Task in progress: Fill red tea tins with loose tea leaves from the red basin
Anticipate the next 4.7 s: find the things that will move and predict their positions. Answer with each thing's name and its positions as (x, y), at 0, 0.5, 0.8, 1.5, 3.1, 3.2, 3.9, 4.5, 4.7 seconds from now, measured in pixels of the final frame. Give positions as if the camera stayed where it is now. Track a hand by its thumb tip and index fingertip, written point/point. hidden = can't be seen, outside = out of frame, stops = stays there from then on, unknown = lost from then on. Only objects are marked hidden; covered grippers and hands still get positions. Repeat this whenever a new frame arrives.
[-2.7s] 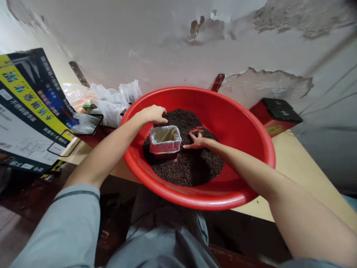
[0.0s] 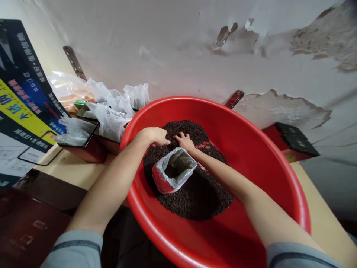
left hand: (170, 144)/(165, 139) (165, 145)/(161, 140) (163, 143)/(159, 141) (164, 143)/(161, 141) (175, 158)/(173, 132) (171, 157)/(170, 130) (176, 142)/(179, 122) (176, 161)/(185, 145) (181, 161)/(186, 144)
right hand: (172, 147)/(172, 136) (176, 146)/(174, 138) (181, 135)/(182, 127) (179, 157)/(182, 142) (185, 158)/(192, 139) (179, 152)/(185, 136) (184, 135)/(184, 122) (191, 157)/(185, 147) (185, 158)/(184, 148)

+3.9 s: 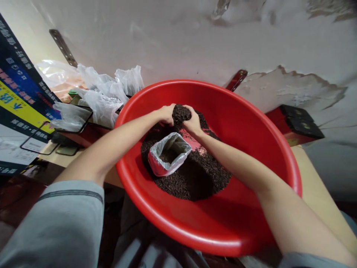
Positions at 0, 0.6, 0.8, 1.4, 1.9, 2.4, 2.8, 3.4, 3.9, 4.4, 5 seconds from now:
left hand: (172, 129)/(175, 108) (169, 145)/(179, 130) (174, 146)/(180, 129) (172, 123)/(167, 116) unknown
right hand: (181, 121)/(181, 108) (185, 142)/(179, 132) (177, 142)/(176, 132) (192, 195)/(195, 159) (196, 203)/(181, 176) (204, 183)/(191, 166) (176, 149)/(166, 137) (166, 153)/(160, 141) (198, 121)/(210, 113) (166, 122)/(171, 112) (176, 110)/(178, 99)

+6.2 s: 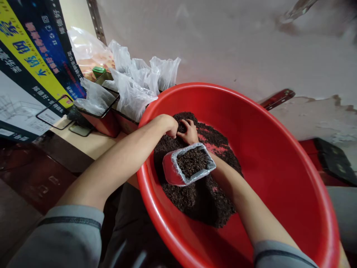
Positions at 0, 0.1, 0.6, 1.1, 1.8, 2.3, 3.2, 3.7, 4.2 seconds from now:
red tea tin: (188, 165) (188, 165) (188, 165) (188, 165) (188, 165) (188, 165) (178, 158) (177, 156) (180, 151)
left hand: (174, 140)/(167, 139) (172, 140)/(165, 140) (174, 139)/(166, 139) (174, 139)/(167, 139) (173, 138)/(166, 138) (180, 131)/(179, 126) (179, 136)/(176, 128) (175, 132)/(176, 126) (175, 131)/(176, 125)
right hand: (176, 133)/(179, 121) (180, 132)/(181, 123) (202, 160)/(201, 144) (205, 135)/(209, 125) (180, 130)/(180, 124) (193, 157)/(194, 148) (174, 154)/(180, 133) (171, 146)/(174, 133) (170, 143)/(172, 132)

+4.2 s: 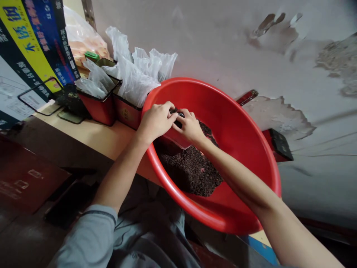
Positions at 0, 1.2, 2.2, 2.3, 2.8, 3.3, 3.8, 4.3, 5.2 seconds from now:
clear plastic liner bag: hidden hidden (187, 139) (189, 137) (182, 137) (183, 136) (177, 130) stops
left hand: (176, 115)/(175, 111) (170, 116)/(173, 114) (182, 145)/(190, 123) (183, 145)/(193, 123) (181, 135)/(181, 136) (182, 134)/(182, 134) (190, 101)/(189, 102) (190, 99)/(189, 101) (184, 107)/(183, 105)
right hand: (169, 128)/(169, 119) (176, 121)/(173, 108) (177, 152)/(181, 136) (177, 152)/(181, 136) (177, 152)/(180, 135) (179, 151)/(179, 140) (194, 125)/(191, 115) (182, 135)/(190, 120) (191, 121)/(187, 111)

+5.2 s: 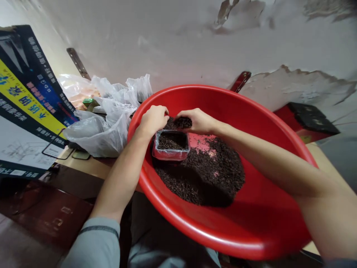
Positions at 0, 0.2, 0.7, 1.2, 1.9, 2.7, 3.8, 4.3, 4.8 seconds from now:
red tea tin: (171, 146) (171, 146) (171, 146) (168, 148) (172, 143) (166, 158) (166, 158) (166, 158) (168, 162)
clear plastic liner bag: (172, 142) (172, 142) (172, 142) (166, 145) (172, 139) (175, 135) (167, 136) (168, 135) (173, 148)
left hand: (169, 118)/(169, 116) (167, 120)/(168, 116) (157, 113)/(157, 109) unknown
right hand: (179, 130)/(173, 121) (181, 134)/(175, 131) (162, 148)/(160, 130) (169, 155)/(163, 130) (183, 132)/(181, 138) (198, 133)/(205, 117) (169, 133)/(168, 130) (170, 135)/(158, 124) (161, 153)/(170, 147)

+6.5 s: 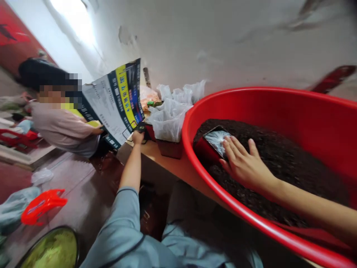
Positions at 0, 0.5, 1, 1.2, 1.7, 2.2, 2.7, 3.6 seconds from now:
red tea tin: (213, 147) (247, 143) (265, 154) (265, 154) (276, 155) (278, 157) (257, 152) (246, 156)
black tin lid with gold emblem: hidden hidden (193, 105) (223, 137) (223, 142) (226, 146) (216, 144) (216, 141)
left hand: (144, 133)/(143, 133) (127, 124)/(124, 118) (177, 105)/(174, 94) (217, 122)/(218, 122) (220, 137)/(226, 129) (216, 152)/(238, 138) (205, 153)/(232, 133) (204, 149)/(226, 125)
right hand: (222, 157)/(221, 140) (222, 158)/(221, 137) (240, 155)/(224, 144) (236, 156)/(224, 144) (221, 159)/(230, 134) (222, 156)/(230, 140) (215, 160)/(221, 144) (215, 154)/(222, 129)

